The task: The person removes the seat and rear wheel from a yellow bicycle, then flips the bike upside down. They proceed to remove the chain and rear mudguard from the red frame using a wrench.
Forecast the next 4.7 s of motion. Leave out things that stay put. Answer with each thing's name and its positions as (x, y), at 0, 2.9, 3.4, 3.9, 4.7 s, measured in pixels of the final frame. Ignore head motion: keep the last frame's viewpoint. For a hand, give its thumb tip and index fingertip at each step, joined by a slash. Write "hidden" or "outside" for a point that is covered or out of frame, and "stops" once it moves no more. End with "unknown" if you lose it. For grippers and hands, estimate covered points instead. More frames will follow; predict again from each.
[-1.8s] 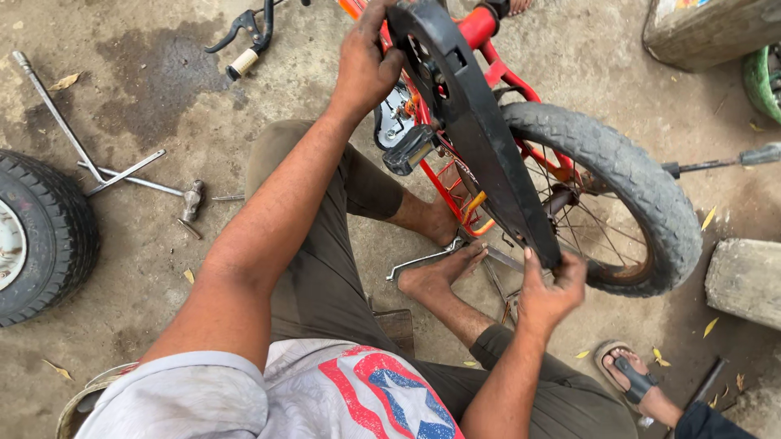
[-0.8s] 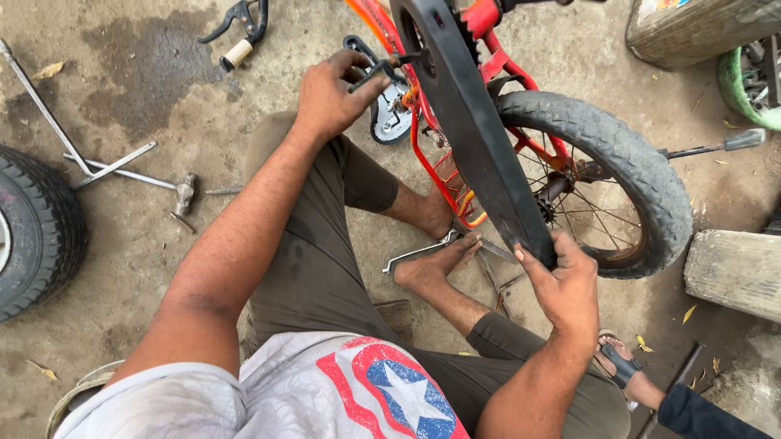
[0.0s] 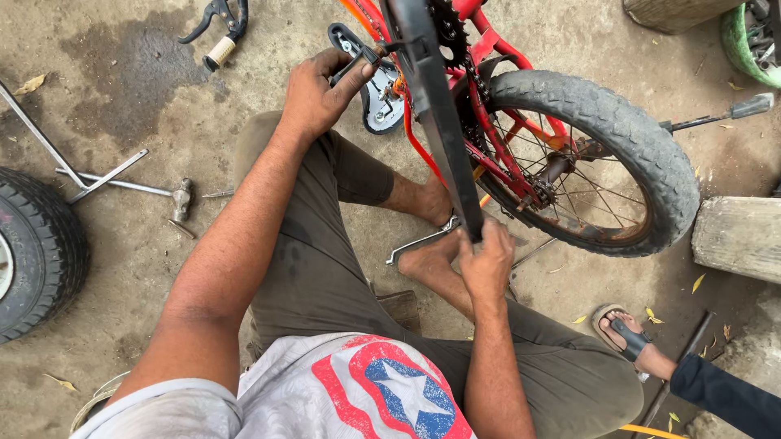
red and orange child's bicycle: (478, 67) (474, 101) (482, 122) (480, 118) (489, 117)
black plastic chain guard: (437, 110) hidden hidden (405, 119) hidden
bicycle chain: (478, 140) (494, 121) (539, 140) (505, 155) (502, 155)
black bicycle pedal: (351, 63) hidden (332, 39) stops
right hand: (460, 232)/(477, 224) (515, 162)/(528, 159) (585, 193)/(586, 195) (534, 213)/(554, 218) (551, 218)/(559, 219)

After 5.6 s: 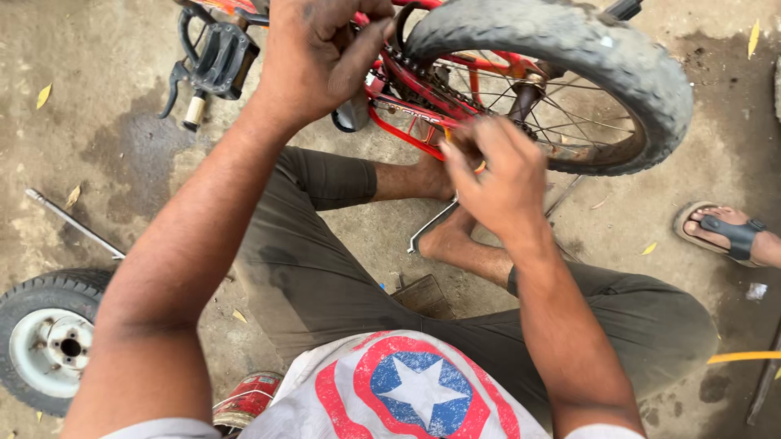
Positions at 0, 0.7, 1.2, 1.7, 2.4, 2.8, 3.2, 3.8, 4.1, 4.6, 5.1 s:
red and orange child's bicycle: (397, 67) (380, 40) (385, 51) (383, 59) (408, 61) (406, 65) (397, 68) (390, 47) (391, 43) (379, 39) (374, 58)
black plastic chain guard: hidden (332, 39) (323, 34) (317, 38) (337, 45) (337, 45) (337, 66) (352, 67) (335, 55) (343, 63) (328, 56)
bicycle chain: (430, 83) outside hidden hidden (455, 81) (454, 87) (460, 112) stops
black bicycle pedal: (225, 60) (315, 80) (325, 98) (346, 113) (347, 100) (343, 107) (326, 116) (328, 108) (330, 106) (337, 112) (339, 113)
left hand: (382, 20)/(371, 19) (336, 99)/(308, 70) (353, 118)/(320, 83) (362, 129)/(336, 93) (361, 112)/(341, 83) (362, 118)/(335, 95) (338, 134)/(316, 101) (340, 129)/(314, 93) (345, 131)/(316, 87) (350, 134)/(333, 99) (348, 131)/(330, 98)
right hand: (450, 143)/(467, 140) (382, 21)/(388, 2) (369, 21)/outside (367, 32)/(356, 8) (370, 125)/(390, 92) (380, 107)/(394, 91) (391, 137)/(410, 127) (394, 148)/(412, 110) (391, 108)/(404, 86) (356, 25)/(351, 26) (336, 121)/(370, 60)

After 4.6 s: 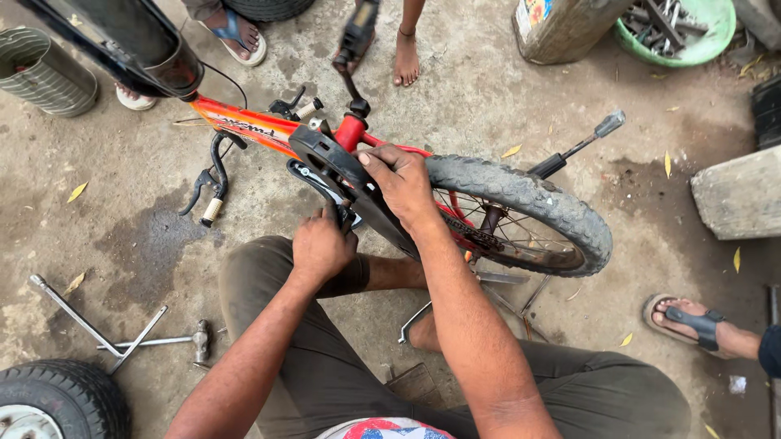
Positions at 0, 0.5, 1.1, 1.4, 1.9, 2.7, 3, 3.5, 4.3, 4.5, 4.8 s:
red and orange child's bicycle: (378, 165) (374, 179) (369, 180) (374, 186) (374, 187) (393, 180) (387, 182) (381, 164) (395, 172) (401, 177) (405, 187)
black plastic chain guard: (351, 183) (343, 180) (345, 188) (350, 194) (382, 203) (382, 203) (382, 203) (382, 203) (387, 209) (386, 210) (395, 220)
black bicycle pedal: (342, 217) (345, 217) (345, 225) (356, 237) (357, 241) (348, 226) (342, 219) (364, 217) stops
left hand: (350, 234)/(338, 206) (349, 232)/(335, 205) (350, 248)/(338, 221) (363, 266)/(351, 232) (357, 262)/(343, 225) (334, 247)/(331, 222) (333, 236)/(323, 202) (362, 215)/(349, 164) (352, 192)/(368, 161) (357, 184)/(369, 174) (375, 185)/(365, 185)
right hand: (363, 157)/(358, 157) (344, 225)/(374, 182) (337, 232)/(366, 185) (347, 239)/(375, 196) (524, 241)/(527, 241) (605, 222)/(605, 221) (591, 220)/(585, 215) (559, 192)/(560, 193) (557, 186)/(559, 189) (557, 187)/(558, 187) (530, 265)/(535, 263)

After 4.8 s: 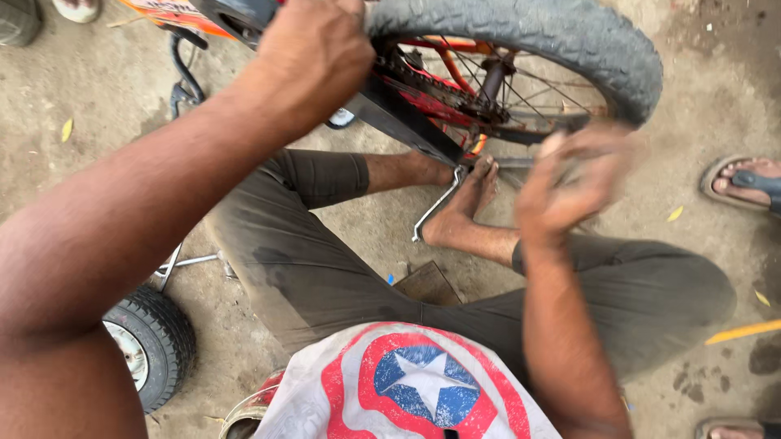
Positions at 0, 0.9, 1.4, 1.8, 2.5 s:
red and orange child's bicycle: (378, 55) (372, 35) (346, 14) (321, 23) (290, 114)
black plastic chain guard: (372, 104) (382, 95) (374, 78) (352, 82) (257, 175)
black bicycle pedal: (239, 99) (239, 99) (239, 99) (239, 99) (197, 150)
bicycle rear wheel with grey tire: (500, 71) (500, 71) (484, 56) (484, 65) (452, 178)
left hand: (338, 59)/(326, 62) (322, 39)/(328, 37) (282, 37)/outside (270, 72)/outside (256, 216)/(215, 150)
right hand: (548, 136)/(555, 134) (611, 131)/(609, 137) (661, 63)/(641, 65) (641, 95)/(626, 108) (563, 286)/(580, 222)

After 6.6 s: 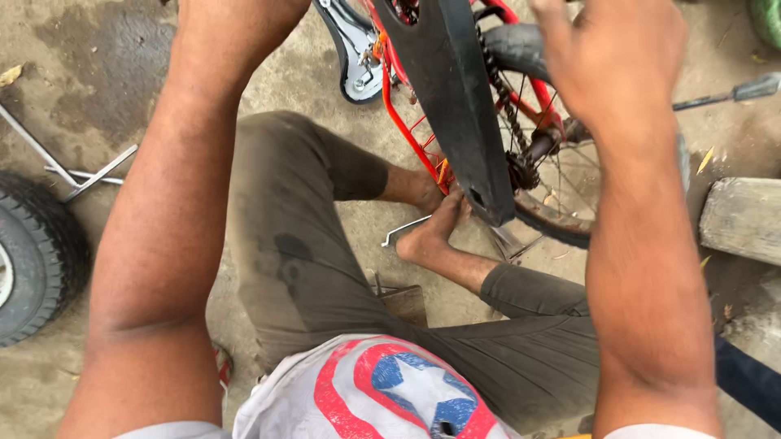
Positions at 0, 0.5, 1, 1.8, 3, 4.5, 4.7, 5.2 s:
red and orange child's bicycle: (482, 61) (472, 68) (464, 74) (476, 100) (442, 65) (467, 42) (465, 40) (447, 35)
black plastic chain guard: (454, 98) (454, 98) (454, 98) (454, 98) (454, 98) (452, 76) (453, 73) (438, 73)
black bicycle pedal: hidden hidden (326, 30) (367, 72) (355, 70) (380, 86) (381, 74) (319, 51)
right hand: (553, 26)/(586, 14) (580, 76)/(618, 62) (628, 129)/(659, 107) (621, 167)/(663, 154) (370, 125)/(394, 103) (463, 159)/(496, 143) (462, 159)/(495, 142) (448, 165)/(480, 147)

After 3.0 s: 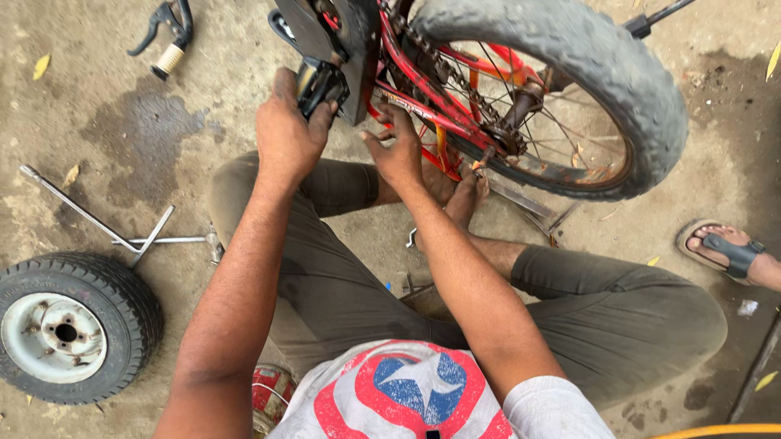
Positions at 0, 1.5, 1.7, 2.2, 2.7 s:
red and orange child's bicycle: (409, 55) (407, 27) (404, 26) (392, 26) (401, 23)
black plastic chain guard: (348, 43) (394, 66) (396, 63) (383, 67) (391, 65)
black bicycle pedal: (320, 88) (338, 97) (333, 86) (280, 81) (322, 95)
left hand: (330, 106)/(298, 88) (345, 110)/(314, 83) (343, 109)/(311, 85) (288, 82)/(272, 75) (309, 73)/(308, 70)
right hand: (361, 134)/(379, 106) (443, 143)/(470, 118) (444, 144)/(471, 117) (432, 153)/(458, 127) (434, 152)/(460, 126)

